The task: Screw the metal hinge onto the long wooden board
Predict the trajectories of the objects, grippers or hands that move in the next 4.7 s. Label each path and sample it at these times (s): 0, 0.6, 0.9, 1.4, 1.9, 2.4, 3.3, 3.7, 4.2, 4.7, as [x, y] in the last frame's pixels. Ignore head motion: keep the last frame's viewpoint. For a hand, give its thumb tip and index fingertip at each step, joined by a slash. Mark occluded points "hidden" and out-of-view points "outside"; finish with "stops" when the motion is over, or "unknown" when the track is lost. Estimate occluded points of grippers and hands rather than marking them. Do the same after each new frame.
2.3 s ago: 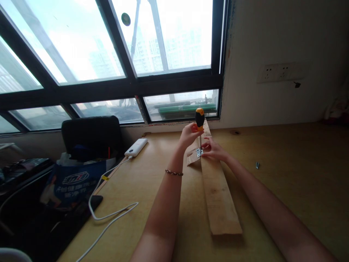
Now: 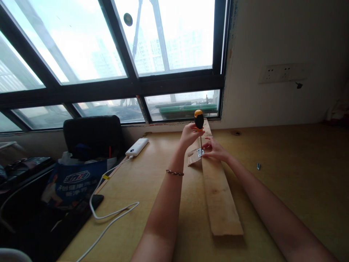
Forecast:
black and yellow screwdriver: [200, 129] [202, 130] [202, 130] [200, 130] [199, 128] [197, 123] [197, 168] [197, 189] [225, 187] [254, 175]
left hand: [206, 133]/[204, 128] [210, 133]/[206, 126] [209, 134]/[202, 125] [208, 132]/[204, 126] [206, 130]/[199, 124] [202, 122]/[197, 115] unknown
right hand: [202, 156]/[204, 139] [202, 156]/[204, 139] [203, 156]/[204, 139] [202, 156]/[204, 139] [203, 156]/[204, 139] [202, 156]/[204, 139] [207, 148]/[208, 139] [217, 169]/[213, 167] [224, 167]/[220, 170] [242, 161]/[247, 163]

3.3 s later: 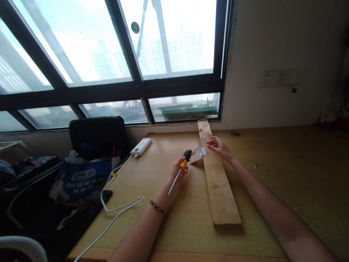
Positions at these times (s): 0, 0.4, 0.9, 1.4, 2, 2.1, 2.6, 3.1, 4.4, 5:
black and yellow screwdriver: [202, 161] [202, 179] [223, 176] [250, 170] [249, 171] [249, 171] [247, 167] stops
small metal screws: [256, 165] [256, 165] [256, 165] hidden hidden hidden hidden [255, 163] [232, 165] [227, 161]
right hand: [208, 147]/[209, 139] [218, 165]/[214, 164] [224, 164]/[221, 166] [241, 160]/[245, 161] [241, 161]/[247, 162] [241, 161]/[247, 162] [246, 157]/[250, 161] [255, 162]/[257, 163] [232, 166]/[230, 164] [227, 161]/[227, 161]

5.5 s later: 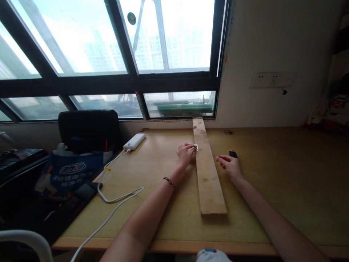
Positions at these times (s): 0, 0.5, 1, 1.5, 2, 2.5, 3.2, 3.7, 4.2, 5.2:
small metal screws: [217, 158] [216, 159] [215, 159] [215, 158] [213, 160] [209, 151] hidden hidden hidden hidden
left hand: [196, 147]/[196, 146] [196, 148]/[198, 147] [196, 149]/[197, 149] [189, 156]/[185, 147] [189, 153]/[179, 148] [189, 152]/[189, 150] stops
right hand: [217, 158]/[217, 157] [216, 159]/[216, 159] [216, 159]/[216, 158] [215, 158]/[216, 158] [213, 160]/[213, 159] [208, 152]/[209, 151] [193, 147]/[193, 147] [193, 147]/[193, 146] [194, 147]/[194, 146] [195, 149]/[198, 144]

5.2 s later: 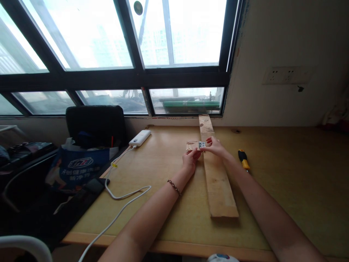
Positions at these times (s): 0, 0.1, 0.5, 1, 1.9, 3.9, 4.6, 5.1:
black and yellow screwdriver: [245, 164] [245, 164] [245, 164] [245, 164] [245, 164] [245, 164] [208, 139] [177, 118]
left hand: [198, 148]/[197, 148] [198, 148]/[197, 148] [198, 148]/[197, 148] [197, 148]/[197, 148] [197, 148]/[196, 147] [221, 156]/[221, 156] unknown
right hand: [202, 148]/[206, 142] [202, 151]/[206, 144] [210, 149]/[208, 146] [204, 144]/[201, 144] [203, 146]/[200, 139] [200, 150]/[201, 140] [199, 152]/[202, 141] [199, 152]/[201, 141]

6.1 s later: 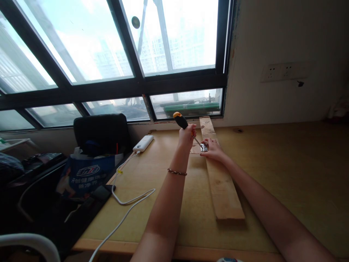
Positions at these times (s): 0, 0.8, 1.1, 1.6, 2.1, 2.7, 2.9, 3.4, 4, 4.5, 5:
black and yellow screwdriver: [189, 130] [193, 129] [189, 128] [194, 132] [195, 131] [198, 131] [196, 129] [192, 131] [193, 133] stops
left hand: [197, 125]/[192, 127] [201, 125]/[195, 128] [198, 123]/[192, 126] [202, 128]/[197, 131] [203, 127]/[198, 132] [207, 131]/[198, 132] [204, 130]/[196, 127] [201, 129]/[193, 126] [199, 133]/[194, 125] [198, 135]/[195, 128] [194, 137]/[193, 129]

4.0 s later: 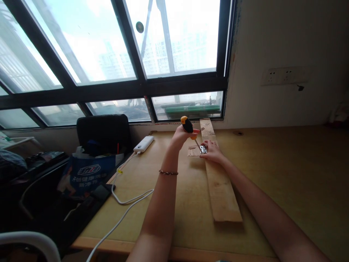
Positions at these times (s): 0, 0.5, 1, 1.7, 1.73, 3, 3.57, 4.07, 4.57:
black and yellow screwdriver: [193, 135] [193, 136] [191, 137] [185, 129] [186, 129] [197, 135] [197, 135] [199, 135] [194, 136]
left hand: [198, 135]/[193, 127] [197, 137]/[195, 130] [193, 139]/[192, 131] [186, 130]/[183, 122] [187, 131]/[183, 122] [199, 136]/[196, 128] [201, 137]/[198, 130] [204, 135]/[197, 129] [199, 134]/[194, 128]
right hand: [201, 156]/[202, 144] [200, 156]/[202, 144] [200, 157]/[202, 144] [200, 157]/[202, 145] [200, 157]/[202, 145] [207, 153]/[208, 140] [207, 153]/[208, 140] [207, 153]/[208, 140] [204, 156]/[206, 140]

